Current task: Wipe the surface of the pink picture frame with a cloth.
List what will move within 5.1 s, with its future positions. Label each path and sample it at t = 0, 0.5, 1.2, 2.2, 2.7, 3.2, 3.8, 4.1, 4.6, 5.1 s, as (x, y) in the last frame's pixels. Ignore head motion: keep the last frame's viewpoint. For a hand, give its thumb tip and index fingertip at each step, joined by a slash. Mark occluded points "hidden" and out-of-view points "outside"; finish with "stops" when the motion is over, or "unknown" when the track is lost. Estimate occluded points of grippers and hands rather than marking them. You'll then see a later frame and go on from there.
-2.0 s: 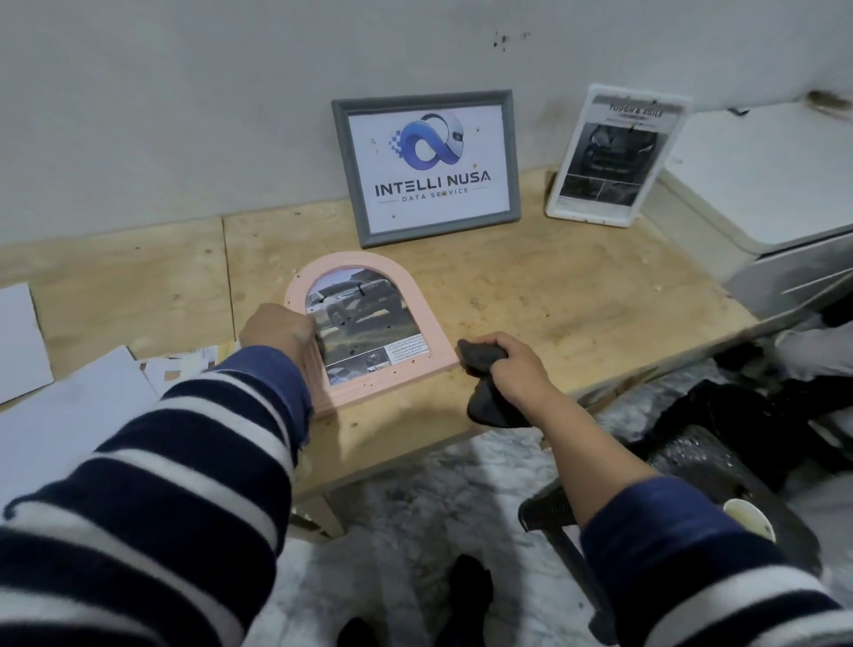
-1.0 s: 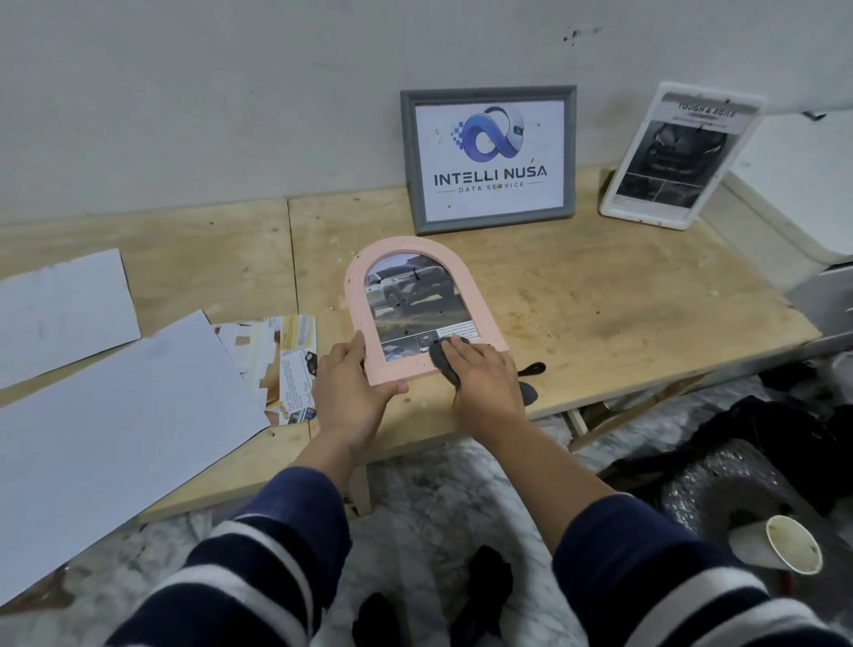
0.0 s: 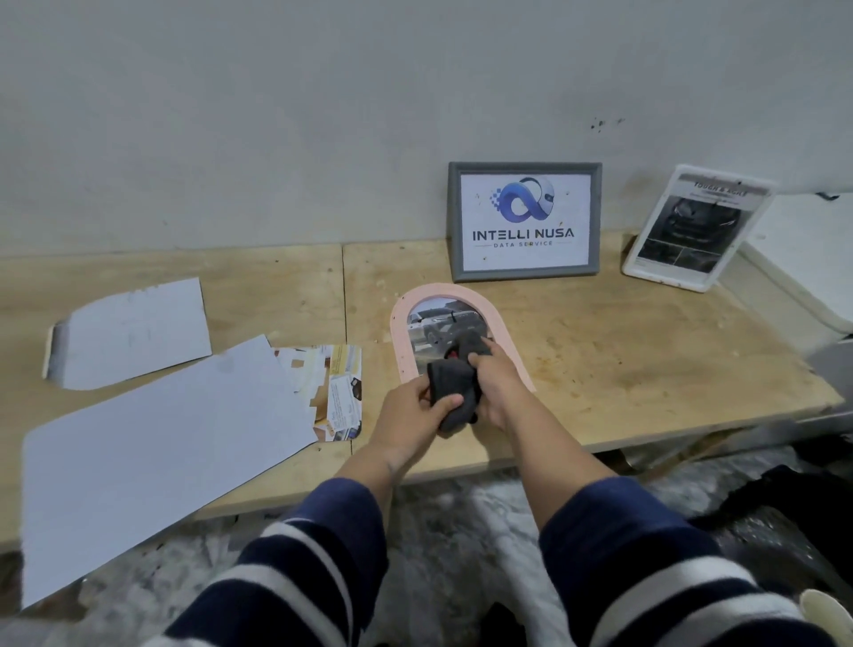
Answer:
dark gray and red cloth: (456, 383) (439, 378) (426, 287) (448, 256) (427, 273) (412, 300) (398, 330) (406, 360) (454, 366) (481, 331)
left hand: (459, 398)/(451, 385) (424, 364)/(428, 392) (446, 406)/(392, 360) (440, 395)/(393, 360) (442, 396)/(396, 373) (440, 399)/(394, 362) (442, 396)/(371, 346) (433, 388)/(363, 342) (447, 407)/(367, 349) (450, 408)/(399, 338)
right hand: (473, 352)/(459, 340) (452, 349)/(443, 345) (429, 271)/(414, 277) (444, 248)/(440, 244) (417, 252)/(418, 264) (421, 303)/(409, 285) (413, 335)/(389, 315) (422, 372)/(393, 348) (458, 351)/(448, 343) (478, 315)/(474, 316)

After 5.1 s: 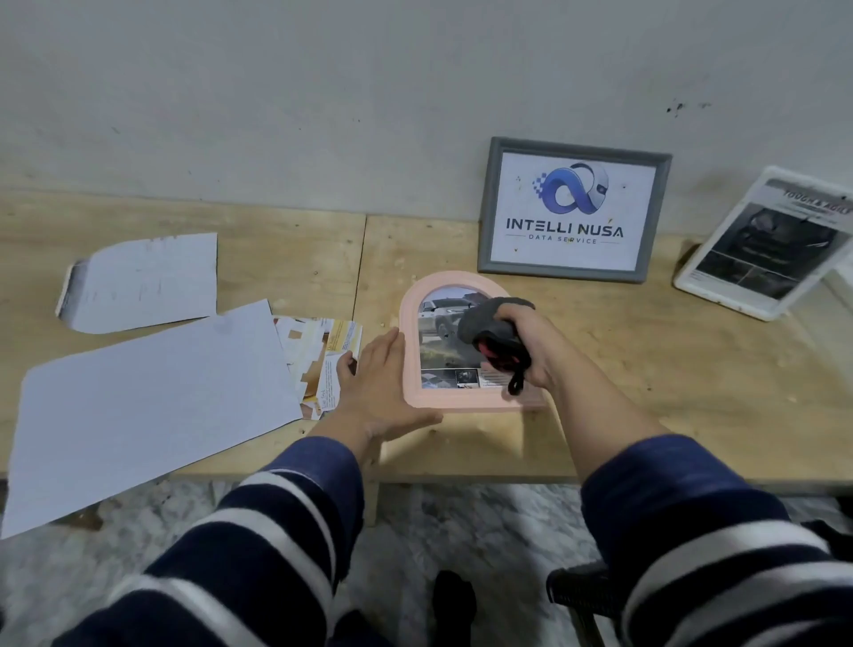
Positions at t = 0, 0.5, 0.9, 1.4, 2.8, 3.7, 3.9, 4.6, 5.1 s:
dark gray and red cloth: (493, 334) (452, 293) (438, 318) (438, 355) (459, 312) (486, 361) (521, 322) (486, 339) (496, 370)
left hand: (445, 412)/(404, 328) (432, 405)/(407, 338) (428, 404)/(407, 335) (429, 409)/(409, 342) (444, 404)/(410, 343) stops
right hand: (492, 316)/(489, 315) (458, 288)/(451, 271) (452, 325)/(436, 303) (454, 359)/(431, 344) (475, 305)/(463, 304) (497, 355)/(478, 351) (528, 323)/(512, 309) (498, 329)/(488, 332) (501, 359)/(505, 365)

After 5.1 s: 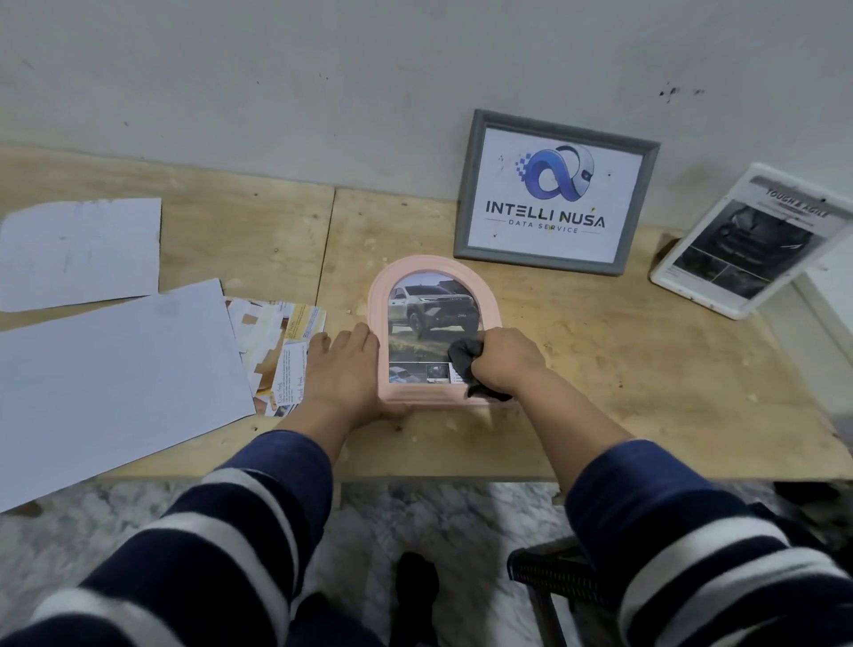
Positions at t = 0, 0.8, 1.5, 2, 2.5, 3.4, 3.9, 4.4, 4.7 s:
pink arched picture frame: (435, 332) (435, 332) (436, 331) (441, 333) (439, 329) (369, 227) (353, 159) (349, 145) (350, 149)
dark gray and red cloth: (469, 365) (432, 286) (424, 371) (519, 355) (510, 359) (460, 299) (429, 249) (416, 240) (417, 245)
left hand: (418, 405)/(377, 340) (417, 400)/(380, 338) (415, 402)/(378, 342) (391, 335)/(369, 325) (371, 317)/(387, 330) (275, 240)/(292, 225) (283, 178)/(297, 171) (281, 144)/(298, 144) (274, 150)/(276, 145)
right hand: (474, 354)/(478, 360) (443, 286)/(428, 283) (448, 373)/(431, 378) (530, 345)/(517, 338) (525, 356)/(512, 341) (476, 299)/(466, 292) (435, 234)/(429, 224) (425, 223)/(421, 212) (428, 229)/(424, 215)

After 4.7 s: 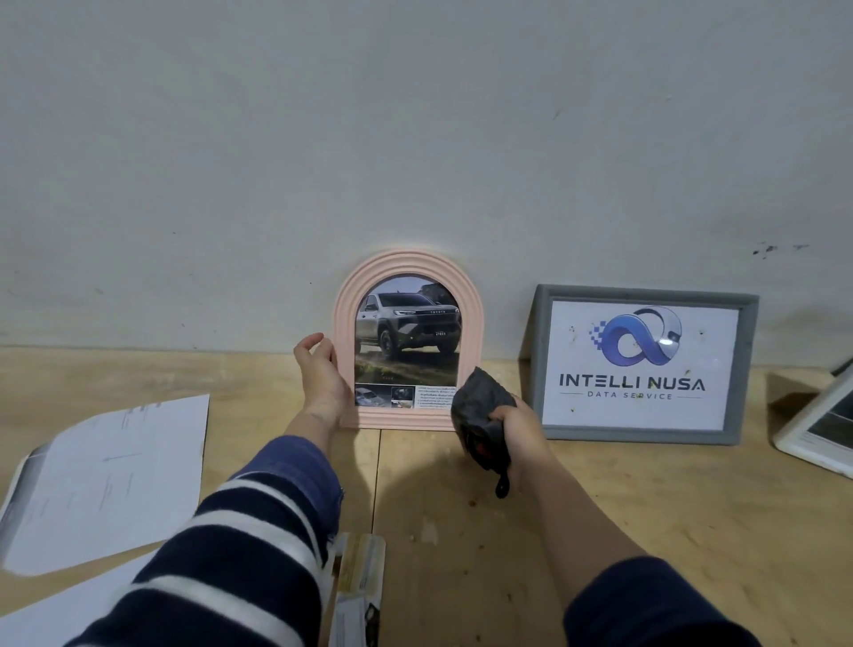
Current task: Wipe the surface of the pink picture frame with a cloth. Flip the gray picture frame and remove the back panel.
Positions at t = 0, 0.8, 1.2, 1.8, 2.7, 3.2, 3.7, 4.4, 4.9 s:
dark gray and red cloth: (481, 422) (339, 473) (330, 481) (322, 474) stops
gray picture frame: (642, 364) (642, 364) (642, 364) (642, 364) (643, 363) (668, 416) (693, 595) (678, 616) (649, 609)
brown back panel: hidden hidden hidden hidden hidden hidden (688, 592) (674, 612) (643, 606)
white paper with printed logo: (642, 365) (642, 365) (642, 365) (642, 365) (643, 365) (667, 422) outside outside outside
left hand: (326, 346)/(328, 338) (260, 538)/(259, 510) (253, 526)/(254, 508) (503, 388)/(507, 372) (532, 325)/(559, 343) (514, 360)/(517, 399) (541, 479)/(536, 512) (630, 571)/(578, 527) outside/(767, 591)
right hand: (498, 419)/(489, 397) (321, 475)/(326, 465) (306, 477)/(314, 452) (618, 424)/(598, 422) (792, 350)/(728, 361) outside/(788, 430) outside/(828, 547) outside/(828, 614) outside

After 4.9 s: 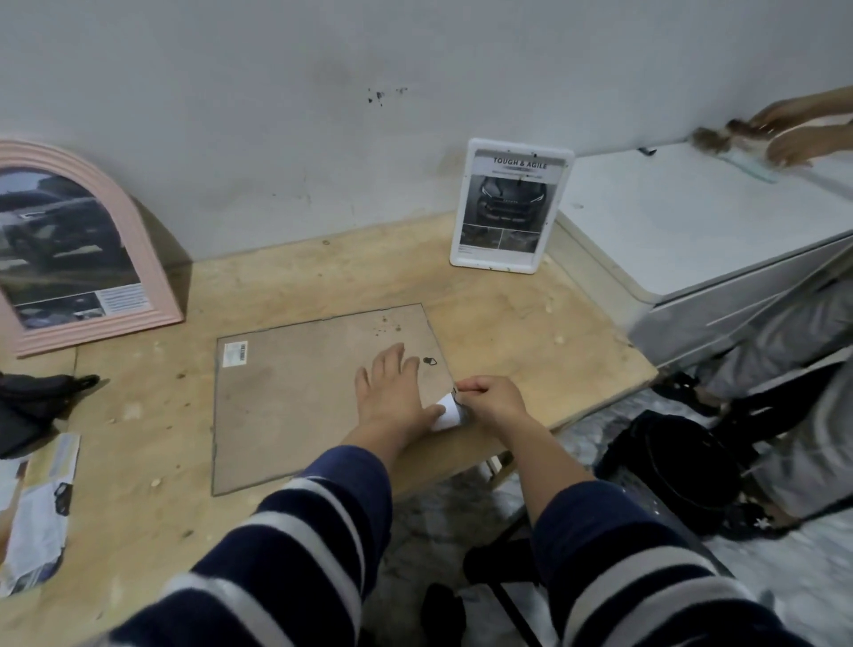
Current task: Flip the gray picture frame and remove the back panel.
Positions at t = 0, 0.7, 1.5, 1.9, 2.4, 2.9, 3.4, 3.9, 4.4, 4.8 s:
brown back panel: (331, 398) (334, 396) (333, 394) (335, 381) (332, 377) (333, 374) (341, 385) (330, 398) stops
left hand: (441, 403)/(415, 355) (432, 384)/(441, 345) (442, 371)/(432, 356) (419, 319)/(403, 305) (440, 332)/(398, 307) (438, 326)/(401, 311) (335, 313)/(330, 311) (291, 325)/(304, 335) (297, 321)/(294, 337) (214, 393)/(182, 394)
right hand: (458, 395)/(455, 388) (465, 398)/(462, 387) (444, 370)/(454, 376) (432, 369)/(442, 376) (442, 386)/(447, 370) (439, 380)/(445, 367) (434, 383)/(438, 368) stops

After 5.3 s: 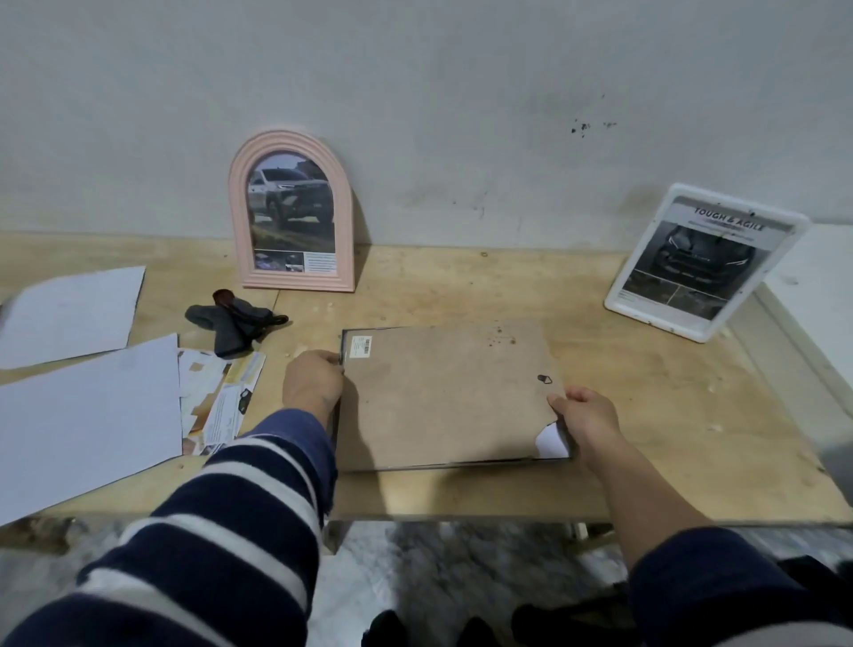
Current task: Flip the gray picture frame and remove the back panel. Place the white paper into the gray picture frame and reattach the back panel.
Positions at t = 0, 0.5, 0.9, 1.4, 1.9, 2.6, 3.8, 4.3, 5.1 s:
gray picture frame: (448, 398) (447, 398) (434, 392) (419, 392) (412, 402) stops
brown back panel: (450, 394) (452, 394) (450, 386) (472, 389) (614, 401) (688, 411) (678, 415) stops
white paper with printed logo: (552, 442) (552, 442) (552, 442) (552, 442) (552, 442) (552, 442) (408, 388) (405, 385) (402, 334)
left hand: (335, 366)/(337, 359) (328, 369)/(334, 355) (314, 367)/(326, 357) (334, 342)/(334, 349) (497, 361)/(507, 371) (569, 365)/(556, 357) (362, 418)/(327, 405) (365, 420)/(320, 400) (276, 375)/(290, 388)
right hand: (550, 393)/(553, 389) (561, 402)/(559, 390) (558, 393)/(553, 380) (580, 398)/(570, 385) (713, 452)/(704, 440) (714, 448)/(717, 415) (468, 405)/(495, 385) (487, 384)/(517, 356) (496, 321)/(490, 313)

